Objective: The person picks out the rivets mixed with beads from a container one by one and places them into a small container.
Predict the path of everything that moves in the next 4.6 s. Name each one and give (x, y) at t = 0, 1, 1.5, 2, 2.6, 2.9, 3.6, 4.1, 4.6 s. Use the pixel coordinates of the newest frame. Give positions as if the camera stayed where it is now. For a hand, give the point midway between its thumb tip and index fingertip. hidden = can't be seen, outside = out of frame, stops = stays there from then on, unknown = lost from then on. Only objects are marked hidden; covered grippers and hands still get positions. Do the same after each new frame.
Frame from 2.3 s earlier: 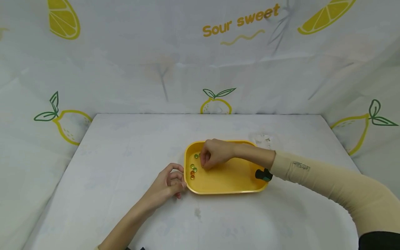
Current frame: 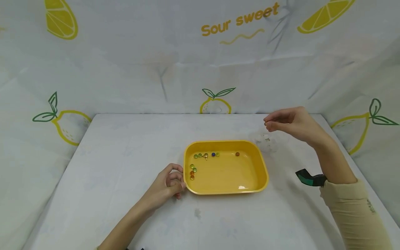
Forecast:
small metal rivet: (265, 124) (273, 129) (271, 132) (270, 132) (270, 133) hidden hidden hidden hidden
right hand: (272, 124) (281, 129) (277, 132) (277, 132) (276, 132) (272, 131) (251, 135) (233, 141) (221, 146)

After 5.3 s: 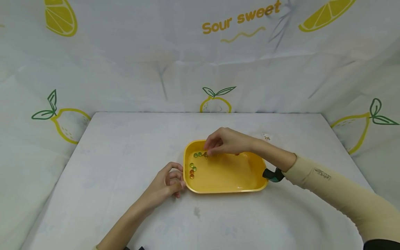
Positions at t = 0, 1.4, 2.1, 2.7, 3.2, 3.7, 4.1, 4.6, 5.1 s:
right hand: (211, 153) (213, 166) (216, 172) (216, 174) (221, 173) (224, 172) (223, 170) (222, 161) (223, 154)

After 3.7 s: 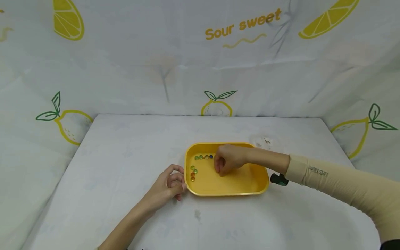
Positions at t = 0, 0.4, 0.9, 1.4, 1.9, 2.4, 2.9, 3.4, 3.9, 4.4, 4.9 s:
small metal rivet: hidden hidden hidden (217, 156) (225, 144) (248, 130) (271, 125) (278, 126) (277, 132) (276, 133) hidden
right hand: (225, 175) (224, 173) (222, 163) (224, 157) (232, 147) (255, 133) (278, 125) (286, 126) (282, 133) (281, 134) (279, 133)

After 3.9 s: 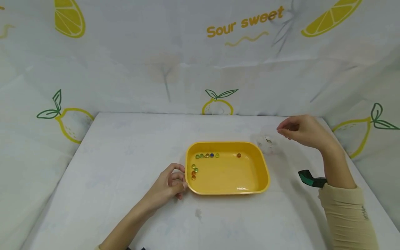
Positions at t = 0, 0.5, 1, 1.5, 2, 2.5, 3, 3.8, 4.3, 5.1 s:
right hand: (284, 132) (283, 133) (280, 132) (273, 131) (261, 135) (246, 139) (233, 142) (220, 147) (211, 151) (209, 158)

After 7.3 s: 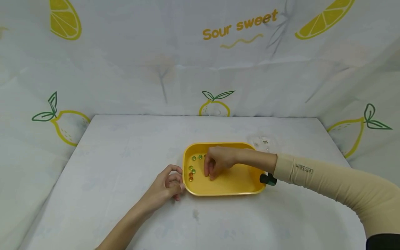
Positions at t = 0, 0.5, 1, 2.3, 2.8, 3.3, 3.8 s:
small metal rivet: hidden hidden hidden (234, 142) (255, 133) (269, 130) (274, 133)
right hand: (214, 179) (215, 177) (215, 171) (240, 144) (262, 135) (276, 132) (280, 134)

